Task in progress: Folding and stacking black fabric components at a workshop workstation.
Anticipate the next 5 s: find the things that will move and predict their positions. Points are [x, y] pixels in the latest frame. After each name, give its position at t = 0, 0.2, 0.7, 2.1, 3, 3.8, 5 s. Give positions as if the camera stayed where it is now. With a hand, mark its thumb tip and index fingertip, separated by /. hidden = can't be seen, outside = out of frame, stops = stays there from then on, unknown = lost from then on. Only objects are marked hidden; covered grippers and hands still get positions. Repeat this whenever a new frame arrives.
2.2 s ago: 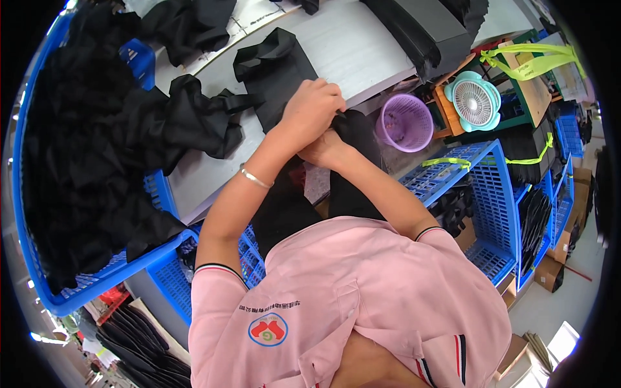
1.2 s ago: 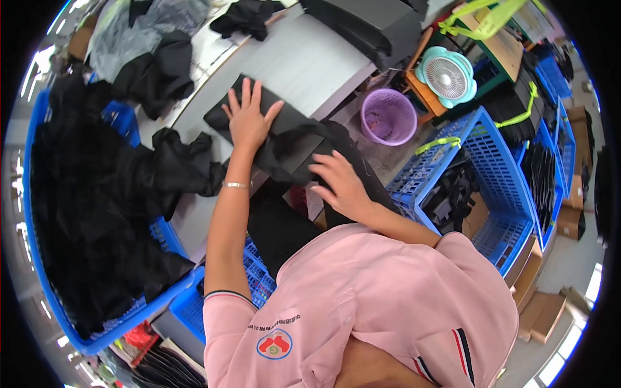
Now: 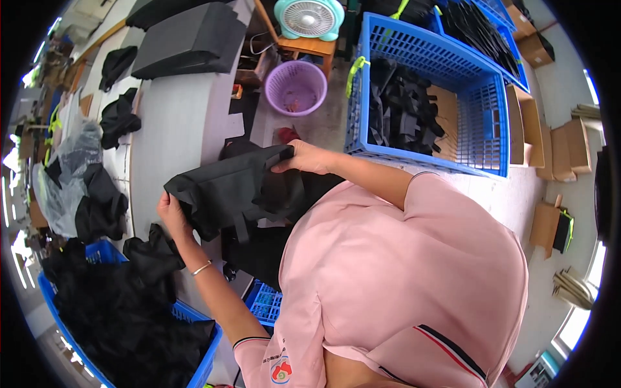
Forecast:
black fabric piece with strap: [236, 189] [272, 174] [458, 88] hidden hidden hidden hidden
black fabric piece with strap: [153, 254] [153, 254] [153, 254] [155, 237] [166, 190] [173, 204] [187, 169]
left hand: [171, 187]/[175, 182] [160, 184]/[171, 180] [179, 232]/[180, 225] [177, 241]/[166, 247] [191, 200]/[183, 196] [233, 203]/[223, 197] [235, 194]/[227, 193]
right hand: [275, 171]/[268, 165] [318, 153]/[312, 148] [466, 109]/[462, 113] [191, 216]/[179, 219] [211, 198]/[196, 194] [195, 208]/[184, 209] [179, 161]/[175, 156]

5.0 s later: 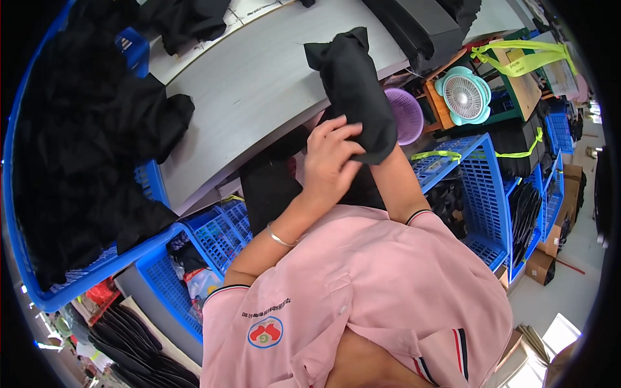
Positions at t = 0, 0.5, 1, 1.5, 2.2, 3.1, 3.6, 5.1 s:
black fabric piece with strap: [354, 92] [254, 110] [312, 139] [329, 159] [266, 154] [280, 143] [260, 130] [260, 61]
left hand: [358, 153]/[358, 146] [225, 63]/[234, 62] [301, 103]/[296, 113] [294, 126]/[309, 124] [256, 103]/[265, 93] [270, 156]/[282, 141] [238, 151]/[241, 129] [280, 72]/[279, 70]
right hand: [327, 70]/[326, 62] [280, 175]/[273, 165] [321, 101]/[332, 71] [319, 110]/[310, 110] [321, 145]/[317, 152] [323, 101]/[316, 85] [328, 122]/[314, 113] [300, 91]/[296, 82]

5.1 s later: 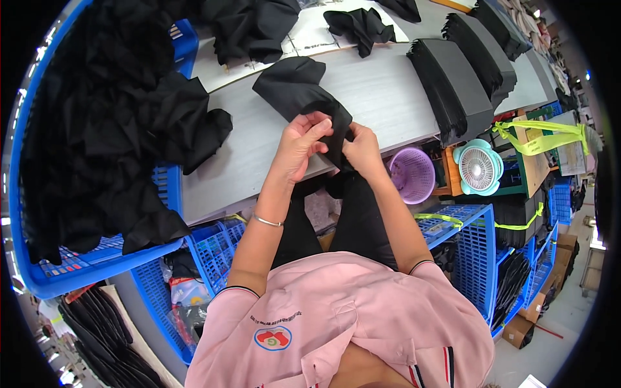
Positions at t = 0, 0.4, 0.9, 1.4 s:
black fabric piece with strap: [309, 102] [310, 108] [300, 120] [308, 109]
left hand: [328, 123]/[326, 118] [321, 138]/[318, 133] [286, 139]/[287, 129] [289, 137]/[278, 131]
right hand: [336, 140]/[334, 130] [337, 149]/[336, 142] [337, 142]/[341, 140] [354, 134]/[363, 129]

